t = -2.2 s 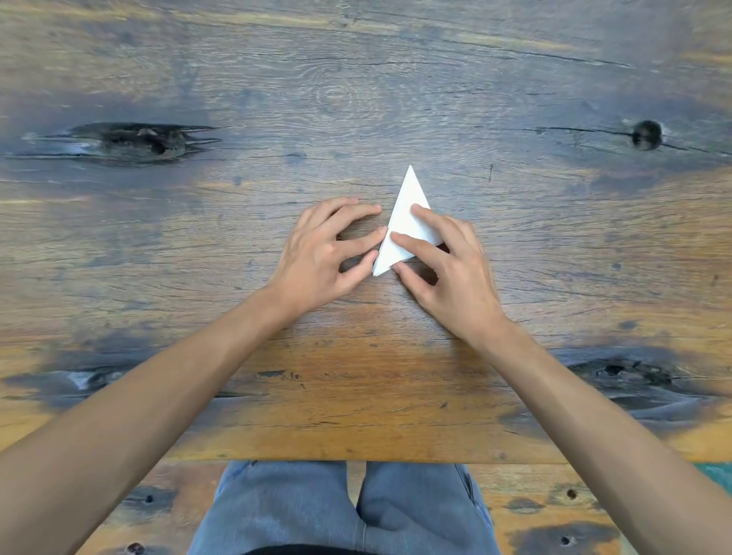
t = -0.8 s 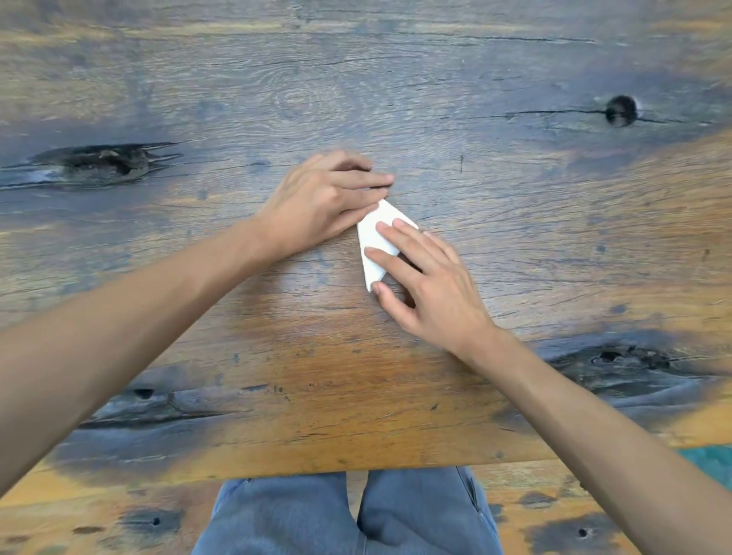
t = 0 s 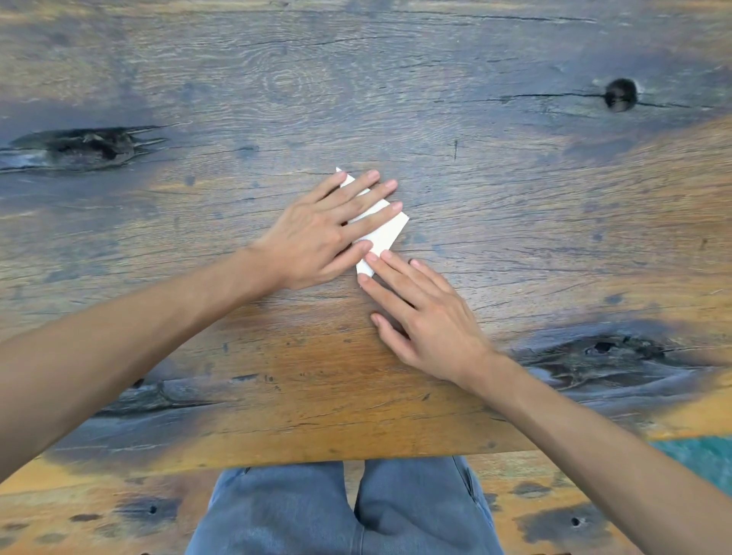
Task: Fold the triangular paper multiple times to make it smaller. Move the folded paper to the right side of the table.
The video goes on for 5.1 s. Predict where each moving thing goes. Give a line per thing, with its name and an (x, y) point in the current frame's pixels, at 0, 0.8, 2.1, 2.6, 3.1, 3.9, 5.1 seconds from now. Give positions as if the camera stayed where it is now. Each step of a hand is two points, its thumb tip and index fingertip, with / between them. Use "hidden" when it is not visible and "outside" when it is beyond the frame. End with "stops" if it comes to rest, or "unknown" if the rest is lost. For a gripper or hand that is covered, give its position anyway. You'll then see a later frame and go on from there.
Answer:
white folded paper triangle: (373, 225) (365, 226) (351, 223) (318, 220) (324, 221) (322, 221) (334, 223)
left hand: (371, 236)/(395, 196) (376, 262)/(353, 175) (352, 229)/(334, 195) (303, 218)/(293, 191) (307, 265)/(305, 209) (310, 273)/(308, 212) (310, 247)/(308, 235)
right hand: (379, 308)/(368, 269) (380, 261)/(380, 217) (400, 240)/(409, 208) (322, 248)/(328, 195) (330, 254)/(336, 203) (321, 251)/(330, 193) (362, 273)/(365, 247)

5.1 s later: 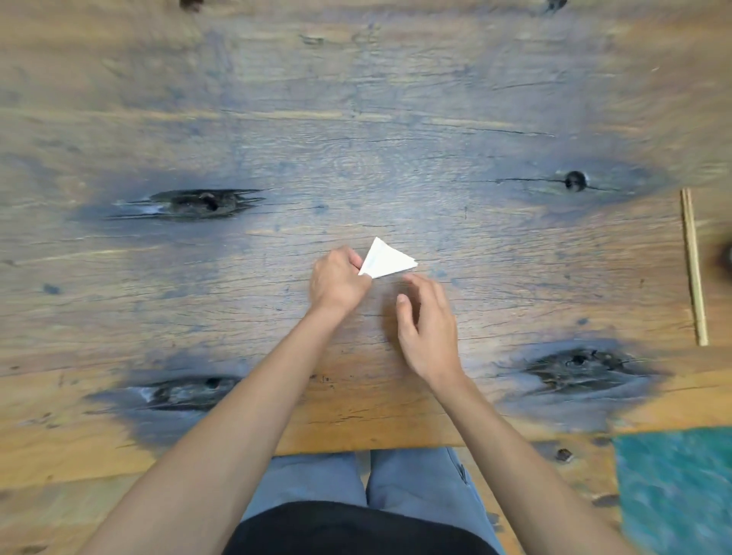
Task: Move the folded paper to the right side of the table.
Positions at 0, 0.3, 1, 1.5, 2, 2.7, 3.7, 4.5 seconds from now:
white folded paper triangle: (382, 261) (397, 245) (492, 200) hidden hidden hidden (670, 208) (659, 276)
left hand: (363, 278)/(363, 268) (408, 279)/(401, 272) (463, 207)/(474, 197) unknown
right hand: (406, 296)/(406, 278) (404, 265)/(400, 261) (513, 211)/(515, 187) unknown

